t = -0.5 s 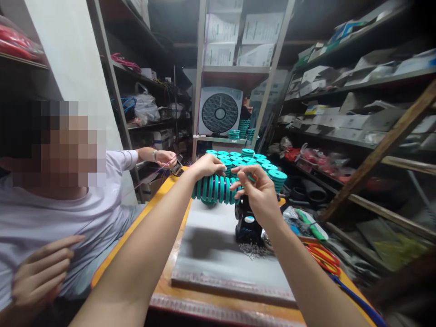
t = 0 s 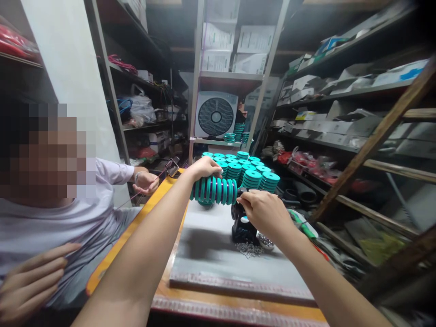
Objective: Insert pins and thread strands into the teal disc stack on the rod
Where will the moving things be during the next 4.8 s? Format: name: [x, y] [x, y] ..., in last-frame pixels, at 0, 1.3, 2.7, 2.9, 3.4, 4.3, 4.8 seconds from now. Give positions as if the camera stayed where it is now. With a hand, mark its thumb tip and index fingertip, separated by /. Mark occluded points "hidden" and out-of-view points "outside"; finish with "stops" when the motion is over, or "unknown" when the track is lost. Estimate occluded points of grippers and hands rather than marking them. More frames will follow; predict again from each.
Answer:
thin pale strand: [236, 196] [219, 171] [236, 185] [234, 198] [219, 203] [216, 171] [216, 186]
right hand: [240, 198]/[244, 206] [219, 173]/[219, 175] [238, 189]/[238, 194] [239, 197]/[242, 205] [217, 208]/[216, 219] [214, 171]/[216, 177] [218, 183]/[218, 190]

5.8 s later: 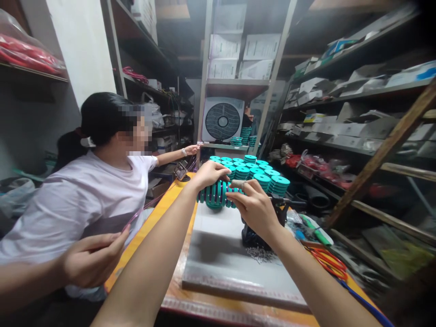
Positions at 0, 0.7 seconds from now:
thin pale strand: [226, 192] [219, 212]
right hand: [231, 197]/[225, 193] [221, 221]/[216, 224]

